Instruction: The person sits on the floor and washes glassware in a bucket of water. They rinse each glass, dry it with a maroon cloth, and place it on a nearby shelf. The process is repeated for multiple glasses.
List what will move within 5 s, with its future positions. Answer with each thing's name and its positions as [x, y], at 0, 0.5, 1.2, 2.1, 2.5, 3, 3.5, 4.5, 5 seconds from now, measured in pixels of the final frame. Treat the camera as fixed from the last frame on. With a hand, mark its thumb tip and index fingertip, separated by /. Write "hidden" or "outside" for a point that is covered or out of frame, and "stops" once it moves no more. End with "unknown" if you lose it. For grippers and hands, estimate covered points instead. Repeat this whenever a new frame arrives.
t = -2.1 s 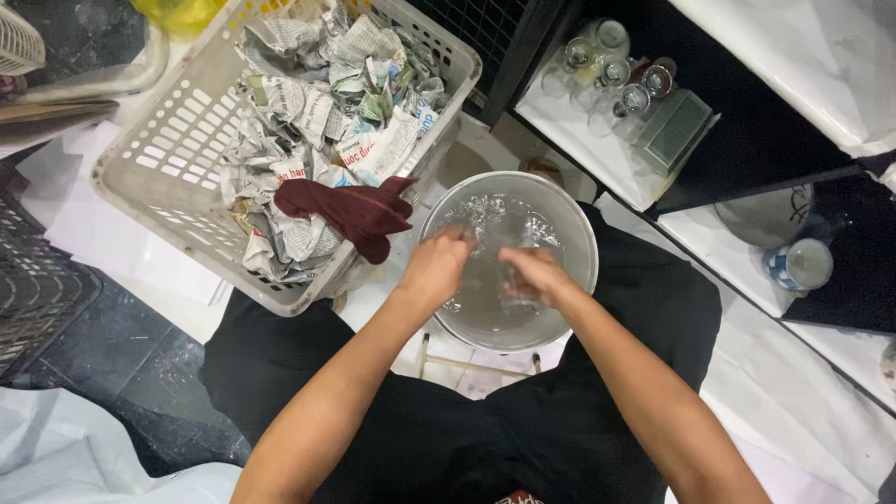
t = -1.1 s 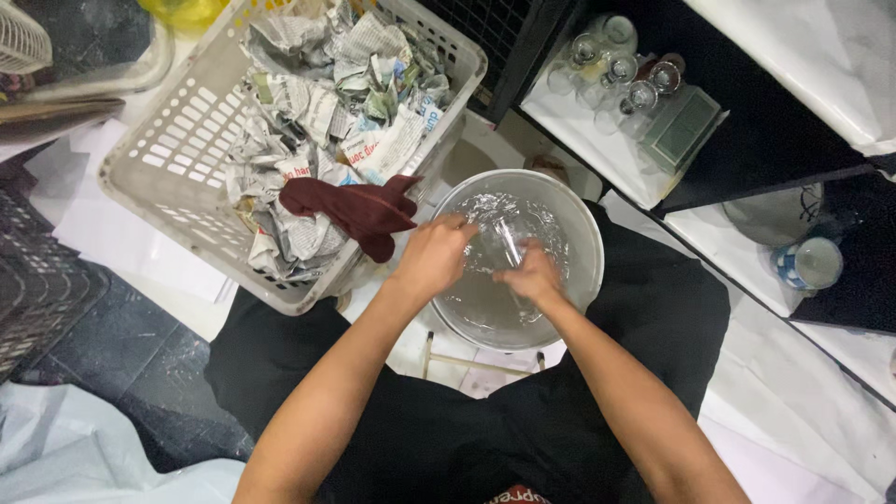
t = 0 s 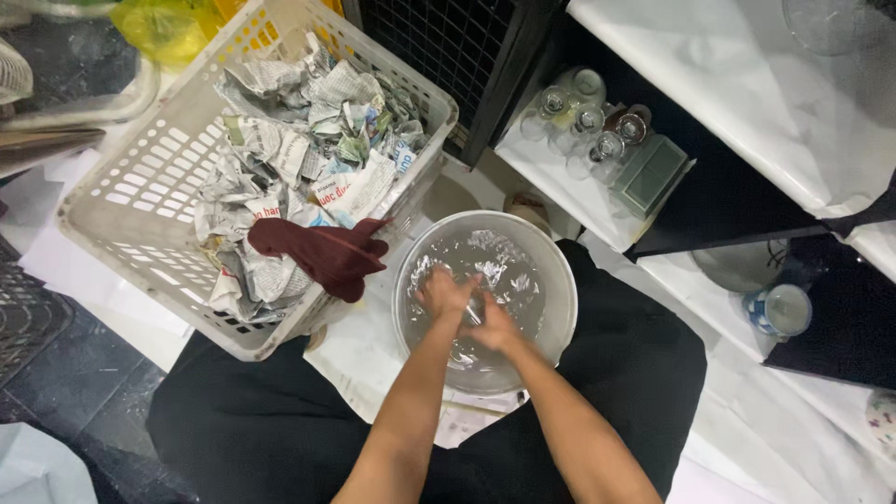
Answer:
tall ribbed clear drinking glass: [473, 305] [472, 304] [470, 295] [470, 310] [473, 289] [471, 294] [471, 291] [487, 304] [495, 311]
left hand: [483, 280]/[449, 275] [457, 273]/[443, 281] [477, 273]/[464, 294] [471, 272]/[454, 286] [452, 265]/[435, 275] [455, 257]/[436, 272] [445, 246]/[462, 254] [441, 321]/[430, 299] [421, 308]/[443, 287]
right hand: [462, 335]/[480, 292] [461, 336]/[483, 293] [473, 325]/[483, 280] [468, 338]/[472, 310] [471, 301]/[487, 275] [467, 306]/[479, 285] [456, 298]/[477, 265] [476, 337]/[489, 310] [482, 311]/[481, 311]

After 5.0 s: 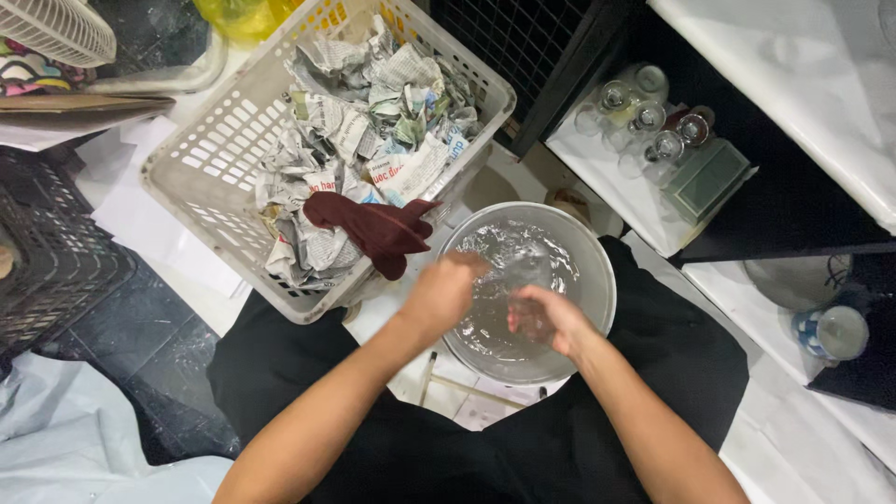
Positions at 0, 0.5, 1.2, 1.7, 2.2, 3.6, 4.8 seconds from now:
tall ribbed clear drinking glass: [528, 297] [519, 283] [506, 278] [512, 296] [516, 296] [560, 255] [556, 254]
maroon cloth: [374, 227] [374, 227] [391, 230] [380, 244] [372, 251] [400, 272] [470, 306]
left hand: [460, 283]/[483, 265] [385, 228]/[374, 215] [387, 202]/[371, 227] [365, 251]/[359, 243] [347, 226]/[347, 211] [384, 242]/[421, 241] [480, 307]/[501, 294]
right hand: [515, 295]/[513, 296] [506, 298]/[508, 293] [499, 308]/[515, 282] [494, 314]/[509, 302] [505, 325]/[537, 282] [543, 262]/[540, 248] [561, 261]/[540, 234]

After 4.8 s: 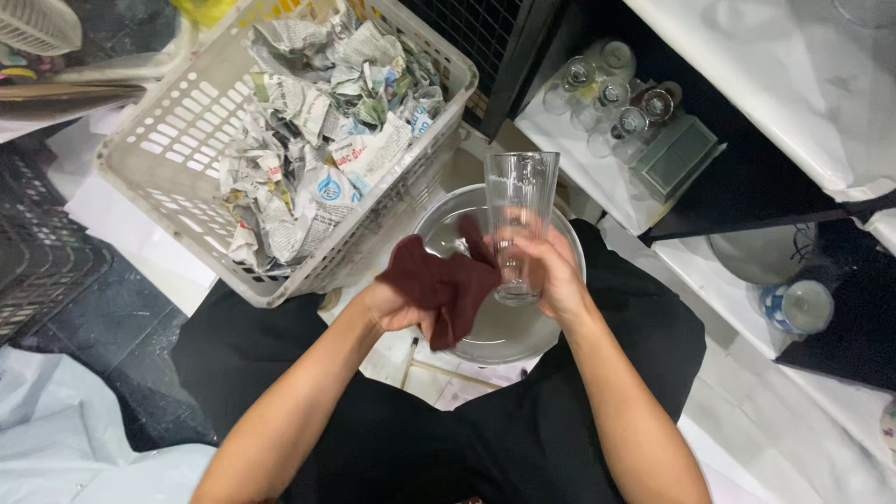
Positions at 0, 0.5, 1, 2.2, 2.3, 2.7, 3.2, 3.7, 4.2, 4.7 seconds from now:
tall ribbed clear drinking glass: [519, 227] [517, 239] [498, 226] [451, 221] [457, 223] [465, 222] [431, 206] [416, 212] [410, 228] [443, 239]
maroon cloth: [442, 284] [433, 280] [443, 288] [463, 257] [467, 256] [472, 255] [439, 239] [427, 236] [367, 210] [367, 200]
left hand: [448, 283]/[471, 271] [442, 283]/[436, 269] [468, 287]/[487, 262] [457, 264]/[458, 229] [460, 263]/[464, 232] [448, 254]/[465, 244] [442, 239]/[460, 211] [418, 225]/[450, 193] [331, 228]/[398, 164] [380, 212]/[381, 175]
right hand: [522, 233]/[505, 207] [525, 229]/[500, 238] [493, 239]/[491, 220] [509, 228]/[517, 217] [512, 233]/[520, 213] [521, 229]/[530, 214] [449, 285]/[475, 229] [461, 278]/[468, 243] [483, 254]/[435, 277] [483, 284]/[484, 243]

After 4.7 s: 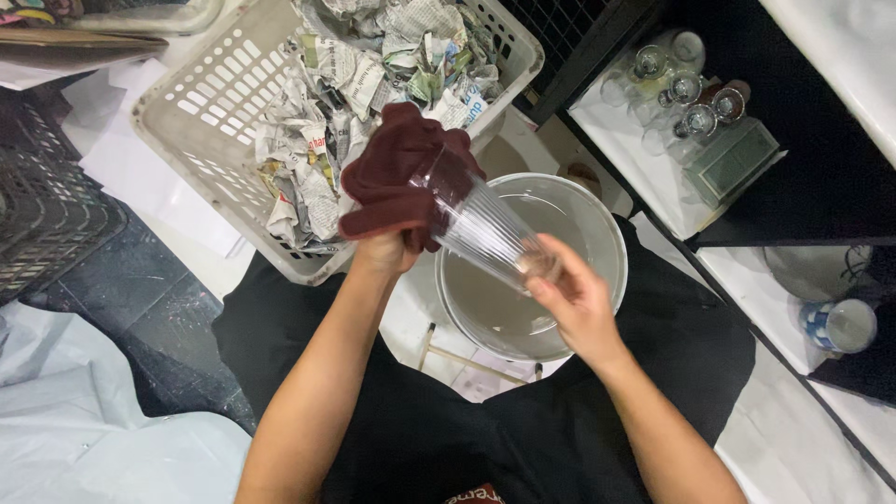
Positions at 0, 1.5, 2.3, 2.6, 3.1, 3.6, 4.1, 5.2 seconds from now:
tall ribbed clear drinking glass: [487, 231] [516, 298] [474, 251] [486, 252] [545, 273] [490, 252] [501, 214] [539, 299]
maroon cloth: [406, 182] [503, 293] [467, 220] [422, 189] [493, 310] [482, 249] [451, 209] [505, 329]
left hand: [422, 197]/[421, 155] [525, 320]/[524, 299] [453, 213]/[464, 192] [417, 191]/[432, 164] [495, 327]/[522, 294] [509, 262]/[508, 226] [439, 231]/[453, 232] [518, 386]/[530, 356]
right hand: [530, 284]/[529, 239] [534, 224]/[543, 238] [514, 262]/[509, 247] [508, 277]/[489, 292] [573, 251]/[562, 237] [558, 229]/[551, 234] [548, 262]/[556, 219] [578, 240]/[561, 250]

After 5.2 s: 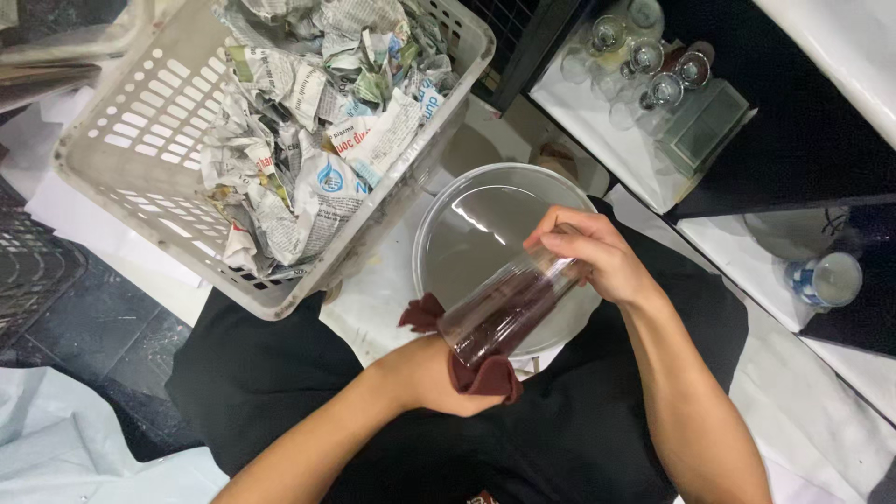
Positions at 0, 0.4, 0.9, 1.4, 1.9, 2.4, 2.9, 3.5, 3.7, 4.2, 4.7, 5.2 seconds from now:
tall ribbed clear drinking glass: [515, 301] [522, 299] [555, 271] [553, 263] [539, 251] [551, 255] [549, 233] [527, 252] [550, 231] [536, 237] [552, 269] [516, 270]
maroon cloth: [483, 336] [489, 336] [476, 293] [495, 307] [486, 294] [486, 294] [483, 278] [492, 274] [481, 270] [478, 276] [481, 306] [479, 298]
left hand: [502, 395]/[511, 362] [522, 393]/[531, 350] [478, 296]/[510, 265] [513, 364]/[527, 318] [512, 325]/[516, 261] [492, 322]/[515, 279] [487, 292]/[516, 256] [517, 319]/[516, 268] [486, 296]/[508, 264] [509, 301]/[508, 279] [466, 293]/[502, 267] [533, 322]/[533, 277]
right hand: [549, 236]/[534, 246] [554, 238]/[535, 244] [643, 284]/[608, 208] [629, 205]/[597, 198] [618, 192]/[579, 188] [598, 220]/[574, 192] [593, 225]/[576, 188] [570, 191]/[557, 195] [592, 231]/[573, 192] [567, 209]/[553, 194] [603, 286]/[578, 225] [553, 206]/[547, 215]

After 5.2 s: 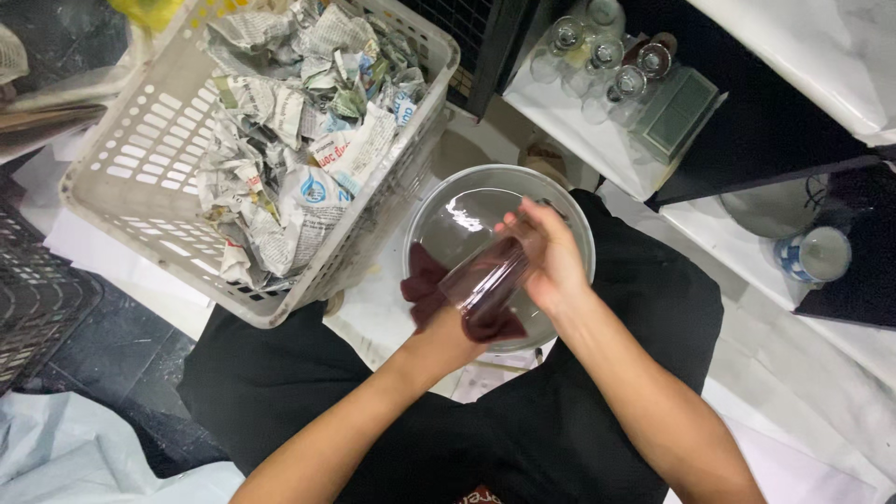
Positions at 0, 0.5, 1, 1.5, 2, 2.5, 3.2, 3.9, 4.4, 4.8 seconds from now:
tall ribbed clear drinking glass: [501, 266] [544, 240] [550, 223] [520, 259] [497, 262] [469, 250] [427, 232] [455, 244] [458, 250] [506, 265]
maroon cloth: [465, 294] [466, 290] [460, 292] [484, 318] [482, 312] [474, 300] [430, 260] [427, 253] [430, 251] [453, 268]
left hand: [517, 314]/[516, 271] [486, 350]/[488, 264] [482, 322]/[476, 254] [501, 311]/[511, 283] [493, 278]/[510, 260] [462, 239]/[485, 239] [408, 222]/[432, 195] [410, 220]/[428, 208] [434, 227]/[435, 208] [455, 244]/[479, 242]
right hand: [533, 203]/[529, 211] [595, 182]/[576, 182] [602, 185]/[606, 179] [536, 239]/[511, 215] [496, 238]/[468, 229] [492, 217]/[474, 197] [473, 283]/[463, 259] [466, 254]/[455, 245] [454, 264]/[450, 246] [475, 322]/[515, 221]

